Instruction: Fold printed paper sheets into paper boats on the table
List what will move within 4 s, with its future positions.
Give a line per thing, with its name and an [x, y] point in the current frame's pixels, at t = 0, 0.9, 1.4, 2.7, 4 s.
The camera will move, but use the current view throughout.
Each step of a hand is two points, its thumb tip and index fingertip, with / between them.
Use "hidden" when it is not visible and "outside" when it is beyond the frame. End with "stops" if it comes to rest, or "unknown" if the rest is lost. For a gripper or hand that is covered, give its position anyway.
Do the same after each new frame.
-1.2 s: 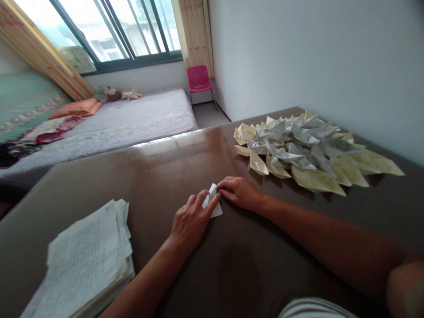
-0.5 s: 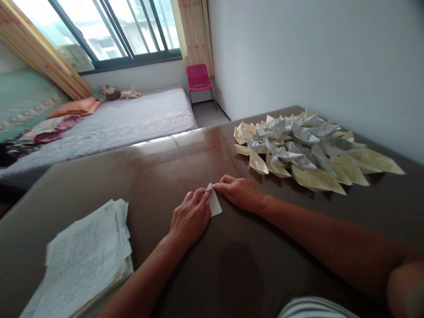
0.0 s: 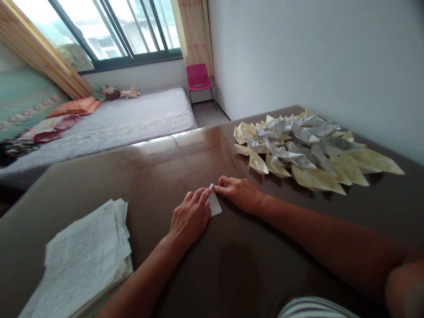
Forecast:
white printed paper folded into a boat: [213, 201] [213, 202] [210, 197] [205, 190] [206, 208]
left hand: [207, 205]/[212, 189] [218, 216]/[212, 197] [204, 204]/[209, 197] [188, 190]/[196, 201] [198, 209]/[194, 217]
right hand: [222, 194]/[214, 190] [222, 192]/[213, 189] [220, 194]/[213, 191] [223, 188]/[226, 195] [211, 222]/[200, 197]

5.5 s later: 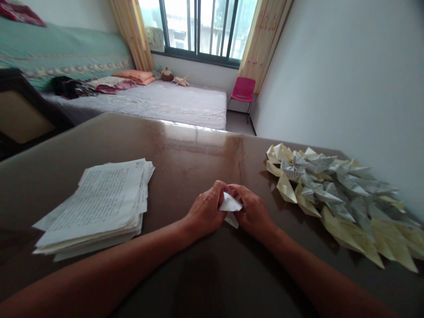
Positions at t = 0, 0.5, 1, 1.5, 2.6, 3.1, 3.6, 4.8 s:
left hand: [223, 207]/[226, 194] [221, 207]/[226, 197] [217, 208]/[223, 206] [225, 219]/[230, 215] [226, 224]/[233, 213] [222, 217]/[227, 217] [220, 202]/[220, 199] [215, 212]/[223, 208]
right hand: [235, 207]/[228, 187] [233, 203]/[232, 197] [243, 212]/[235, 209] [244, 213]/[237, 211] [238, 226]/[232, 208] [239, 220]/[232, 218] [237, 202]/[236, 200] [244, 216]/[238, 211]

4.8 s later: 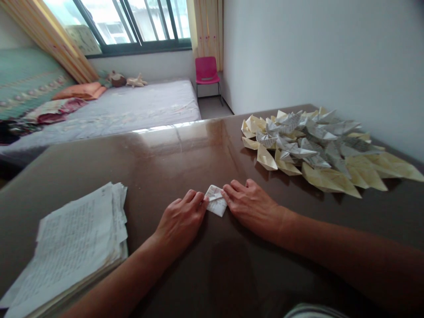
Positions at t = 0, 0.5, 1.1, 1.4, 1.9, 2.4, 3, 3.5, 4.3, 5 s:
white printed paper folded into a boat: [216, 201] [216, 200] [211, 200] [212, 186] [213, 195] [213, 191] [214, 191] [215, 191] [213, 191] [209, 191]
left hand: [202, 209]/[209, 202] [204, 208]/[209, 204] [204, 196]/[204, 202] [206, 195]/[208, 195] [208, 207]/[212, 206] [205, 195]/[207, 185] [205, 199]/[215, 191] [203, 208]/[215, 195] [204, 203]/[214, 194] [205, 197]/[210, 190]
right hand: [230, 203]/[224, 199] [218, 197]/[222, 189] [214, 197]/[214, 185] [213, 194]/[217, 189] [221, 202]/[220, 200] [223, 188]/[221, 184] [222, 190]/[223, 190] [234, 203]/[227, 197] [220, 194]/[215, 186] [216, 196]/[211, 190]

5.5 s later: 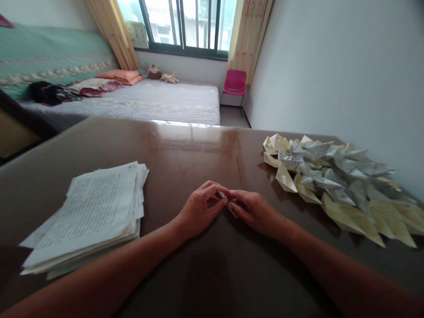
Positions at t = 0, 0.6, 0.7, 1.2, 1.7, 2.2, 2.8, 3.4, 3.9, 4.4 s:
white printed paper folded into a boat: [226, 201] [227, 203] [227, 201] [225, 201] [229, 201] [227, 199] [226, 197] [224, 200] [226, 200] [228, 217]
left hand: [227, 200]/[231, 196] [221, 208]/[234, 192] [223, 207]/[233, 186] [219, 202]/[220, 194] [219, 204]/[225, 203] [220, 206]/[223, 204] [221, 214]/[229, 206] [219, 219]/[227, 206] [223, 205]/[225, 193] [224, 211]/[230, 195]
right hand: [229, 205]/[222, 197] [229, 205]/[226, 199] [228, 203]/[224, 198] [231, 202]/[229, 193] [238, 205]/[231, 201] [234, 208]/[229, 204] [231, 205]/[228, 202] [231, 209]/[225, 194] [230, 203]/[233, 194] [228, 213]/[229, 198]

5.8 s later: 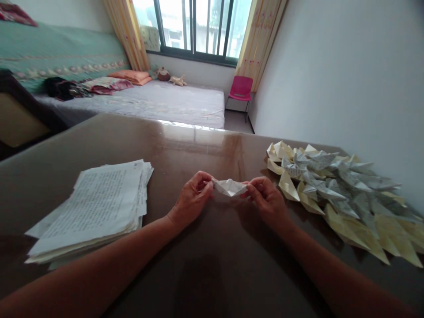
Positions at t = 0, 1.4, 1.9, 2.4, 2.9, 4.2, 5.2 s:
white printed paper folded into a boat: [230, 187] [236, 203] [232, 202] [232, 208] [231, 201] [228, 220] hidden
left hand: [216, 183]/[215, 184] [226, 208]/[226, 208] [227, 207]/[225, 204] [230, 202]/[227, 211] [225, 207]/[222, 201] [220, 232]/[221, 225] [217, 225]/[221, 219]
right hand: [248, 188]/[250, 189] [232, 217]/[232, 193] [235, 205]/[234, 205] [234, 208]/[236, 215] [238, 214]/[240, 198] [240, 224]/[232, 217] [391, 158]/[390, 157]

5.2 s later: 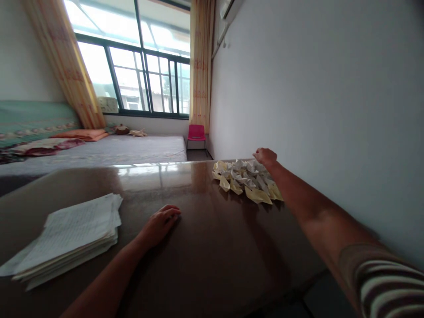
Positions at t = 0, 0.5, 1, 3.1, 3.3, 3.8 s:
left hand: [176, 216]/[180, 215] [133, 212]/[135, 204] [100, 230]/[96, 225] [105, 227]/[102, 222] unknown
right hand: [252, 155]/[254, 155] [187, 222]/[185, 223] [190, 223]/[187, 224] stops

